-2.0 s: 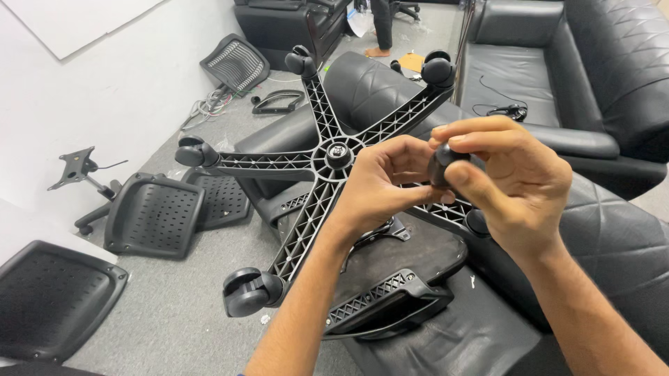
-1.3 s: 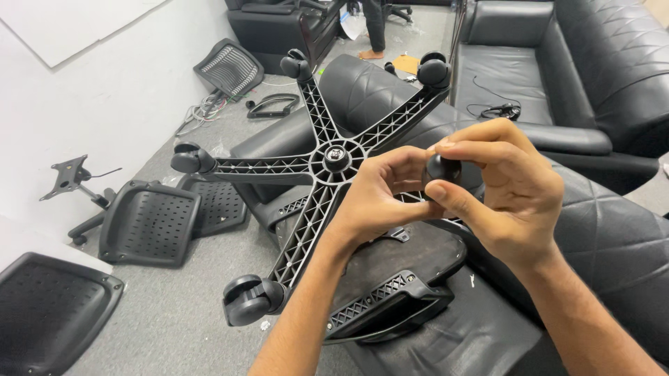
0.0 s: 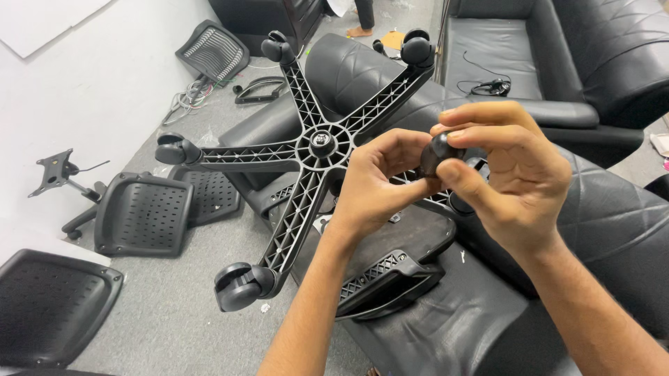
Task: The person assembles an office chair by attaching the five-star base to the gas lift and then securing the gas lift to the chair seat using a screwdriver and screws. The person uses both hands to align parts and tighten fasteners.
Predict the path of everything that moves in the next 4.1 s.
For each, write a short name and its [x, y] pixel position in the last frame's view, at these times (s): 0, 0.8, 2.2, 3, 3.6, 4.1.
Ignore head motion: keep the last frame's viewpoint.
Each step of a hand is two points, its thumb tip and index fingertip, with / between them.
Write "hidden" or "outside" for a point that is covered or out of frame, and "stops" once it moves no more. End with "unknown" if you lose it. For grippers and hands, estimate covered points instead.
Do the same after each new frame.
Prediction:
left hand: [440, 183]/[439, 144] [447, 191]/[440, 159] [443, 190]/[434, 156] [439, 189]/[438, 152] [444, 186]/[436, 152] [438, 182]/[438, 144]
right hand: [446, 165]/[456, 140] [453, 169]/[462, 147] [448, 175]/[457, 140] [461, 166]/[469, 135] [458, 161]/[464, 138] [465, 155]/[461, 134]

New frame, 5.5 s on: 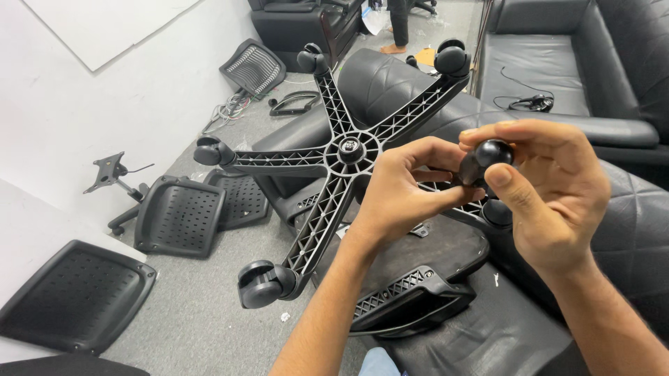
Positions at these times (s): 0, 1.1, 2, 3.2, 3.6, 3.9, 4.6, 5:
black-handled screwdriver: [480, 165] [485, 174] [488, 174] [484, 169] [488, 173] [484, 175] [490, 169] [494, 169]
left hand: [474, 192]/[470, 161] [486, 200]/[480, 169] [483, 195]/[482, 164] [476, 198]/[481, 159] [478, 203]/[483, 158] [486, 201]/[475, 170] [478, 204]/[486, 158] [478, 198]/[481, 157]
right hand: [495, 172]/[509, 135] [488, 180]/[509, 144] [489, 190]/[515, 149] [505, 173]/[513, 146] [494, 180]/[512, 146] [501, 181]/[512, 150] [512, 172]/[522, 140] [510, 173]/[521, 138]

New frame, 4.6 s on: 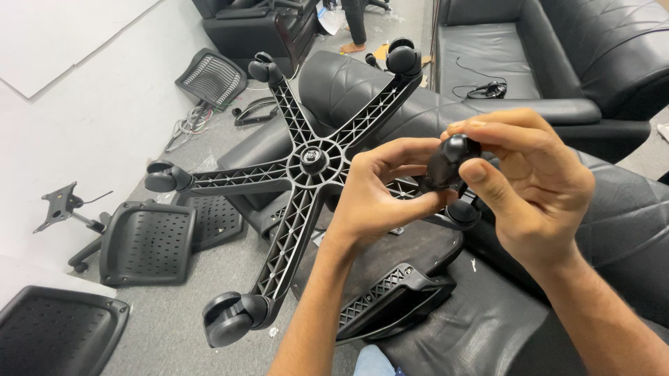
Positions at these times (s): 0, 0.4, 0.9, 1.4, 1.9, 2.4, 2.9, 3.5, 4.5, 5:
black-handled screwdriver: [448, 163] [451, 162] [447, 161] [445, 164] [437, 165] [434, 162] [375, 83] [310, 107] [298, 100] [298, 116]
left hand: [442, 197]/[445, 151] [441, 192]/[440, 151] [439, 189]/[443, 149] [439, 190]/[433, 156] [445, 194]/[425, 161] [413, 198]/[401, 179] [341, 199]/[328, 170] [314, 162]/[314, 155] [308, 148]/[309, 138] [307, 147]/[310, 141]
right hand: [467, 164]/[472, 132] [465, 166]/[471, 131] [459, 167]/[468, 134] [472, 159]/[472, 134] [448, 170]/[456, 134] [397, 174]/[398, 158] [358, 78]/[353, 94] [287, 123]/[293, 116] [292, 121]/[288, 108] [293, 131]/[285, 120]

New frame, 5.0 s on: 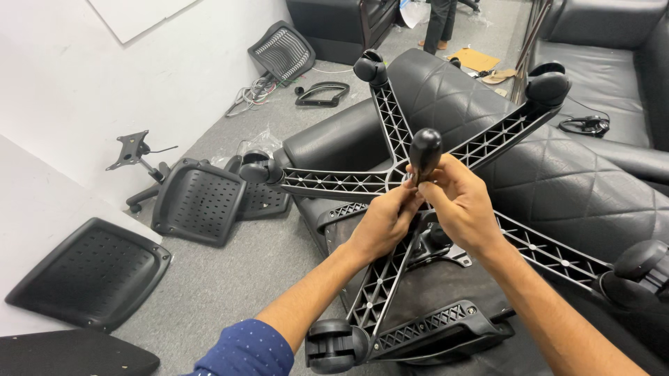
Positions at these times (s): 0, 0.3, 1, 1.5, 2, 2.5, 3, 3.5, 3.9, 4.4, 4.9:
black-handled screwdriver: [422, 164] [432, 159] [429, 161] [436, 164] [440, 159] [429, 160] [425, 158] [429, 158] [426, 163] stops
right hand: [419, 185]/[412, 169] [416, 181]/[423, 167] [416, 189]/[421, 166] [415, 187]/[418, 166] [420, 181]/[424, 165] [418, 187]/[426, 163] [417, 187]/[419, 162] [422, 183]/[420, 165] [414, 186]/[417, 172] [411, 187]/[418, 172] [410, 189]/[410, 178]

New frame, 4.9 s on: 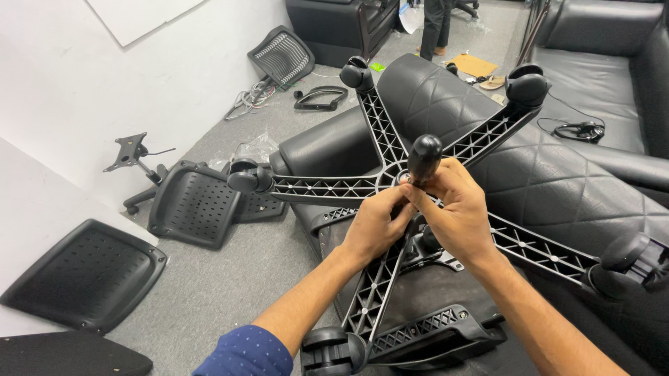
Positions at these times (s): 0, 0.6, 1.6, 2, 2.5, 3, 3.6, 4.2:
black-handled screwdriver: [421, 166] [421, 158] [428, 165] [425, 165] [417, 166] [418, 175] [454, 140] [421, 115]
left hand: [417, 206]/[414, 196] [416, 204]/[413, 194] [415, 206]/[417, 194] [415, 204]/[415, 194] [412, 204]/[414, 194] [412, 206]/[412, 199] [418, 199]/[411, 187] [412, 161]/[416, 154]
right hand: [406, 189]/[406, 178] [413, 185]/[411, 166] [414, 187]/[419, 167] [412, 190]/[413, 167] [409, 191]/[412, 169] [405, 197]/[410, 174] [431, 166]/[437, 137] [410, 136]/[409, 121]

